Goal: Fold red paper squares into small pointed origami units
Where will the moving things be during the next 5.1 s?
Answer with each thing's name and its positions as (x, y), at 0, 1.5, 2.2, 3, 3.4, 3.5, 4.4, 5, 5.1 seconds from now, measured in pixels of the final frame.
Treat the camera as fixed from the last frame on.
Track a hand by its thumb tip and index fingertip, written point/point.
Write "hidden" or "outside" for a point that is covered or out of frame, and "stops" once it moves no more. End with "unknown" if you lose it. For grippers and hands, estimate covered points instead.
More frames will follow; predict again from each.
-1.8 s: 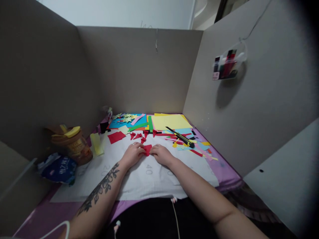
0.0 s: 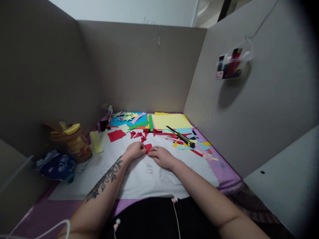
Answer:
red paper square: (148, 148) (148, 149) (155, 149) (153, 147) (151, 145) (151, 145) (150, 147) (150, 149) (151, 150)
left hand: (145, 150)/(143, 152) (141, 149)/(143, 149) (149, 145)/(150, 143) (149, 146)/(147, 143) (147, 150)/(148, 147) (147, 149)/(148, 147) (146, 151)/(147, 148) (146, 155)/(152, 155) (148, 156)/(153, 157)
right hand: (152, 156)/(147, 157) (153, 154)/(152, 157) (157, 146)/(157, 145) (154, 148)/(154, 140) (159, 148)/(155, 140) (159, 150)/(152, 145) (151, 152)/(149, 153) (155, 152)/(153, 154) (156, 152)/(154, 153)

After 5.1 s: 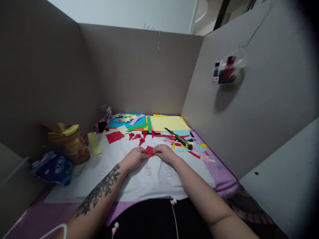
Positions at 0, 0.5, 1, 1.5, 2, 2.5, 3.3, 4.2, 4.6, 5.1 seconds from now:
left hand: (146, 158)/(152, 159) (147, 160)/(153, 162) (148, 160)/(153, 159) (147, 160)/(153, 159) (147, 160)/(153, 159) (147, 160)/(152, 160) (151, 161)/(151, 162) (148, 161)/(151, 161) (144, 156)/(147, 157) (144, 155)/(152, 150)
right hand: (155, 153)/(152, 155) (154, 151)/(153, 154) (153, 149)/(154, 151) (154, 148)/(154, 150) (154, 149)/(154, 151) (154, 149)/(154, 151) (158, 146)/(158, 144) (156, 154)/(151, 154) stops

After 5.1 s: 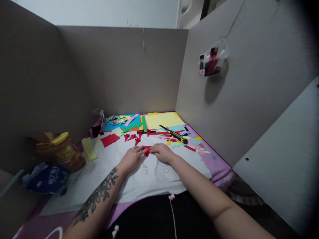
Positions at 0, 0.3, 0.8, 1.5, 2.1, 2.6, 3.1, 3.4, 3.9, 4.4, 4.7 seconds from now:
left hand: (140, 155)/(148, 150) (139, 155)/(143, 156) (141, 152)/(145, 149) (142, 154)/(144, 155) (144, 151)/(143, 154) (144, 151)/(143, 153) (144, 151)/(143, 153) (144, 151)/(143, 152) (141, 148)/(140, 147) (138, 147)/(137, 146) (136, 146)/(137, 147)
right hand: (153, 152)/(148, 153) (154, 152)/(148, 153) (153, 152)/(148, 153) (149, 157)/(145, 159) (152, 158)/(146, 160) (153, 156)/(146, 158) (154, 157)/(146, 159) (155, 157)/(146, 159) (152, 158)/(144, 159) stops

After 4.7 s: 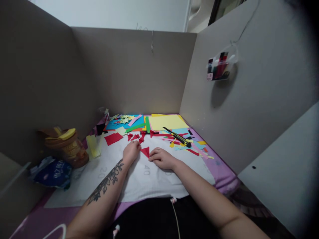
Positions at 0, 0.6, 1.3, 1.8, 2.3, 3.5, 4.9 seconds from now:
red paper square: (146, 152) (148, 152) (148, 150) (140, 138) (141, 139) stops
left hand: (140, 146)/(140, 147) (145, 153)/(145, 151) (146, 152)/(143, 152) (139, 141)/(135, 142) (143, 143)/(139, 136) (146, 146)/(143, 140) (143, 142)/(141, 141)

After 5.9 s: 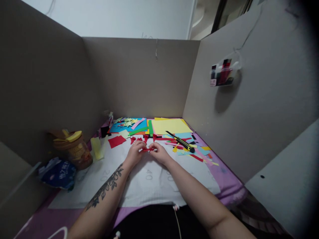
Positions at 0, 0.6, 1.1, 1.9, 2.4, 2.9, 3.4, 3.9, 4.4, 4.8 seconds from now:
red paper square: (147, 149) (146, 145) (145, 147) (145, 146) (147, 149) (143, 147) (151, 142) (152, 145) stops
left hand: (145, 150)/(147, 150) (148, 148)/(145, 144) (150, 150)/(147, 146) (148, 150)/(146, 146) (148, 148)/(146, 145) (145, 145)/(140, 142) (150, 149)/(146, 141) (147, 149)/(147, 145) (147, 147)/(147, 145) (148, 149)/(149, 149)
right hand: (151, 152)/(149, 149) (152, 148)/(153, 148) (151, 148)/(154, 145) (152, 148)/(150, 149) (152, 149)/(152, 148) (155, 146)/(156, 145) (150, 148)/(151, 143) (151, 147)/(151, 145) (152, 148)/(151, 147) (153, 147)/(153, 144)

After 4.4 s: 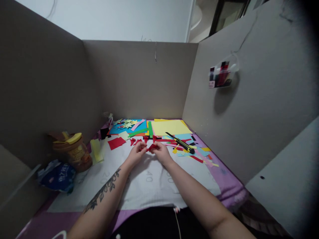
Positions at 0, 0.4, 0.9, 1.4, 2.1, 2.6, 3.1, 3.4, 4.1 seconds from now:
left hand: (147, 148)/(147, 146) (148, 151)/(149, 150) (148, 149)/(148, 151) (149, 150)/(147, 151) (149, 152)/(145, 155) (149, 150)/(145, 153) (149, 151)/(144, 151) (149, 152)/(144, 151) (149, 153)/(148, 151)
right hand: (152, 150)/(151, 148) (153, 148)/(153, 146) (152, 148)/(153, 146) (151, 149)/(152, 147) (151, 152)/(152, 148) (150, 152)/(152, 148) (150, 151)/(153, 145) (151, 151)/(152, 145) (152, 149)/(155, 143)

